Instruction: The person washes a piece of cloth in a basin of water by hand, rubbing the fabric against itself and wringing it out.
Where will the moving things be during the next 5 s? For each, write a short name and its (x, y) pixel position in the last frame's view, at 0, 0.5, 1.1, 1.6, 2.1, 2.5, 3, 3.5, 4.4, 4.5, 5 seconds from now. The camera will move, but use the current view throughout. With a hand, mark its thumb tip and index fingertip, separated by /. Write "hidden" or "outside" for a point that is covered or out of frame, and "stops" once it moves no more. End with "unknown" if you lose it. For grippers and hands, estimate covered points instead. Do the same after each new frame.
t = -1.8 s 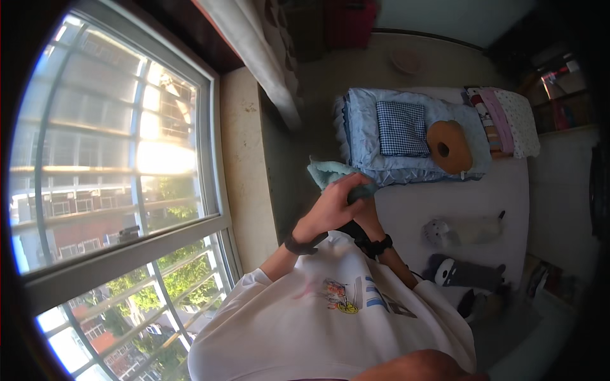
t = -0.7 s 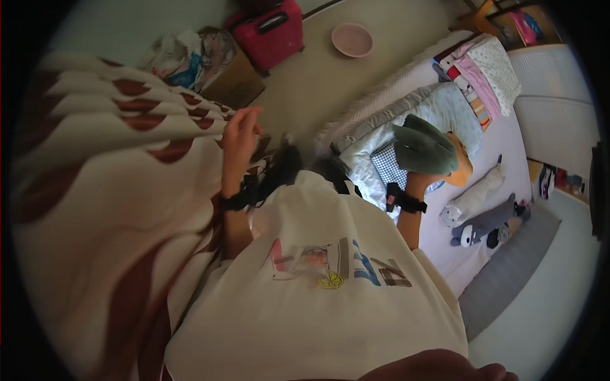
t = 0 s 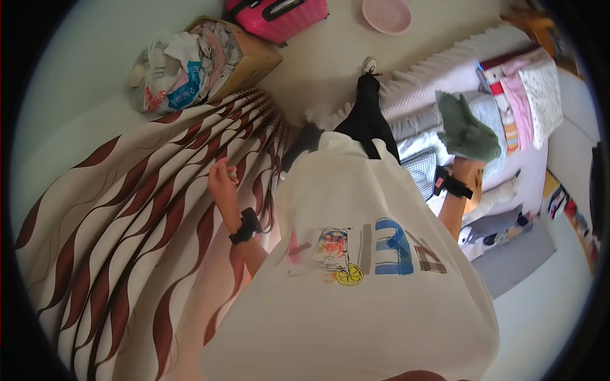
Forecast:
gray-green cloth: (467, 129) (476, 33) (471, 14) outside outside (409, 2) (388, 15) (385, 14) (385, 10) (385, 8) (381, 13)
left hand: (222, 162)/(227, 158) (242, 95)/(247, 91) (345, 92)/(333, 94) (407, 108)/(403, 105) (404, 90)/(398, 89) (369, 31)/(371, 26) (375, 11)/(379, 14) (377, 11)/(384, 11) (376, 15)/(380, 20) (378, 14)/(383, 18) (373, 9)/(379, 8)
right hand: (474, 133)/(469, 131) (484, 30)/(478, 24) (476, 17)/(473, 12) outside outside outside (392, 15)/(387, 11) (386, 13)/(380, 10) (383, 12)/(383, 5) (383, 12)/(381, 4) (381, 6)/(379, 10)

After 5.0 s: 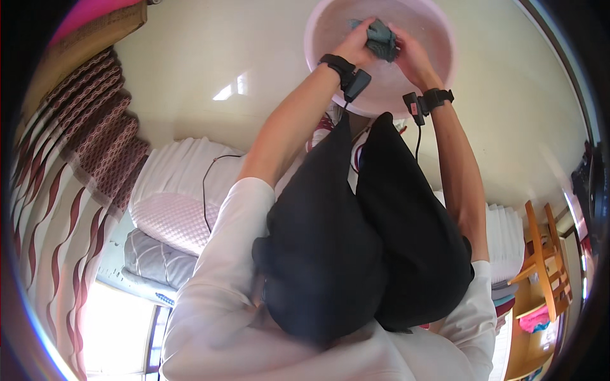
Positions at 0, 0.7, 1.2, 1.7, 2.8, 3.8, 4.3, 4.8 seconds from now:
gray-green cloth: (380, 40) (378, 42) (386, 42) (386, 43) (399, 56) (390, 30) (386, 38) (394, 38)
left hand: (375, 18)/(392, 29) (362, 19)/(379, 30) (360, 24)/(372, 32) (368, 22)/(382, 36) (364, 27)/(368, 35) (379, 20)/(385, 23) (384, 17)/(398, 25) (371, 25)/(376, 20)
right hand: (393, 28)/(381, 31) (392, 34)/(399, 23) (396, 32)/(409, 25) (395, 41)/(396, 33) (408, 57)/(410, 34) (392, 47)/(400, 20) (392, 42)/(390, 36) (408, 44)/(418, 27)

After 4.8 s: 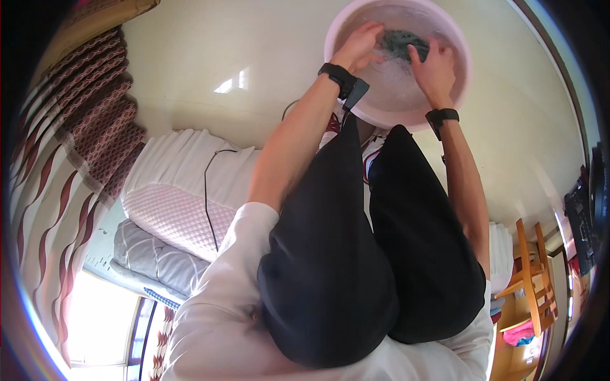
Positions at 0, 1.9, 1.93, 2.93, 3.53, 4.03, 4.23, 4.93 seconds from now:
gray-green cloth: (404, 45) (423, 45) (423, 39) (402, 42) (374, 31) (379, 21) stops
left hand: (383, 29)/(387, 24) (409, 33)/(413, 41) (408, 37)/(409, 39) (398, 18)/(413, 32) (388, 19)/(391, 27) outside unknown
right hand: (417, 52)/(430, 36) (405, 44)/(414, 35) (408, 45)/(417, 35) (405, 50)/(407, 41) (406, 59)/(389, 50) (505, 87)/(491, 62) (570, 164)/(578, 149) (531, 271)/(534, 261)

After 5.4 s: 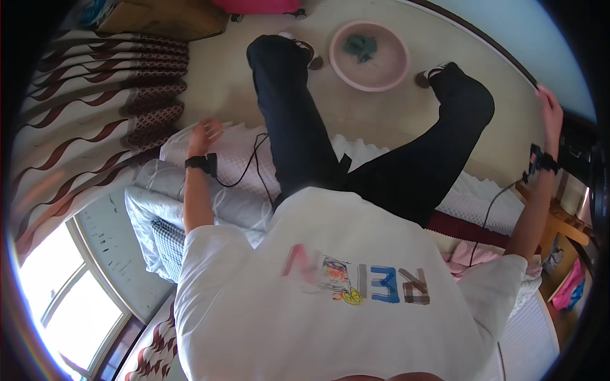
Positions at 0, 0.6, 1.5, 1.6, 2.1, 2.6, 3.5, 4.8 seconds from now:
gray-green cloth: (360, 47) (360, 47) (379, 65) (377, 64) (376, 67) (379, 70) (386, 64) (386, 71)
left hand: (209, 115)/(217, 113) (349, 3)/(355, 9) (367, 58)/(363, 65) (368, 57)/(367, 63) (368, 56)/(376, 61) (363, 66)/(363, 65) (368, 59)/(380, 65) (373, 66)/(379, 74)
right hand: (546, 96)/(544, 91) (404, 33)/(400, 33) (387, 58)/(389, 54) (386, 55)/(390, 52) (373, 66)/(375, 56) (393, 66)/(398, 64) (378, 66)/(376, 64) (384, 75)/(385, 67)

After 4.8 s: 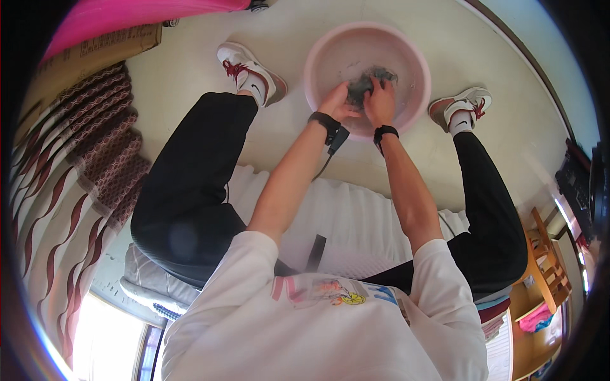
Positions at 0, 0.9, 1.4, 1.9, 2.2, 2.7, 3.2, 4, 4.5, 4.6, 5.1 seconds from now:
gray-green cloth: (368, 86) (366, 95) (366, 99) (371, 93) (364, 88) (380, 63) (366, 71) (370, 82) (371, 82) (375, 79) (372, 66)
left hand: (349, 80)/(357, 86) (366, 90)/(372, 85) (346, 88)/(345, 89) (356, 85)/(361, 92) (342, 76)/(353, 82) (334, 76)/(343, 80) (356, 69)/(372, 73) (353, 79)/(350, 76) (335, 76)/(338, 78) (337, 74)/(339, 75) (344, 78)/(346, 79)
right hand: (365, 91)/(367, 79) (374, 100)/(372, 94) (377, 100)/(385, 89) (376, 91)/(384, 78) (369, 94)/(376, 85) (381, 61)/(392, 51) (372, 70)/(374, 62) (386, 90)/(389, 81) (397, 89)/(404, 84) (399, 86)/(408, 80) (372, 78)/(383, 63)

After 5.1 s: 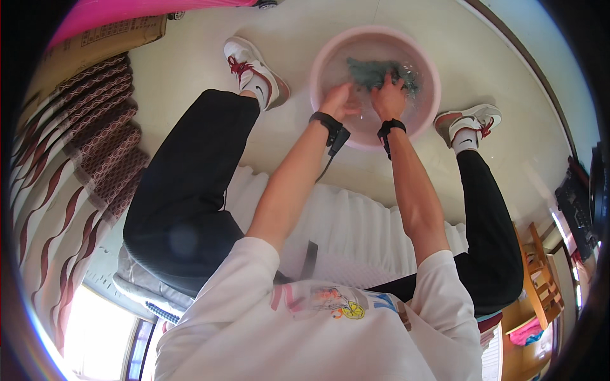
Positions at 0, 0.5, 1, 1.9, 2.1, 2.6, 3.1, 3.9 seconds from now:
gray-green cloth: (379, 74) (393, 73) (374, 99) (369, 93) (382, 85) (390, 85) (374, 93) (382, 88)
left hand: (350, 84)/(352, 86) (355, 80)/(365, 93) (362, 78)/(372, 79) (351, 96)/(355, 107) (355, 87)/(367, 97) (379, 83)/(397, 89) (374, 90)/(372, 85) (365, 90)/(360, 89)
right hand: (379, 87)/(391, 72) (383, 74)/(400, 66) (387, 103)/(386, 98) (368, 96)/(376, 78) (368, 95)/(374, 81) (395, 87)/(400, 80) (381, 105)/(389, 100) (387, 87)/(404, 80)

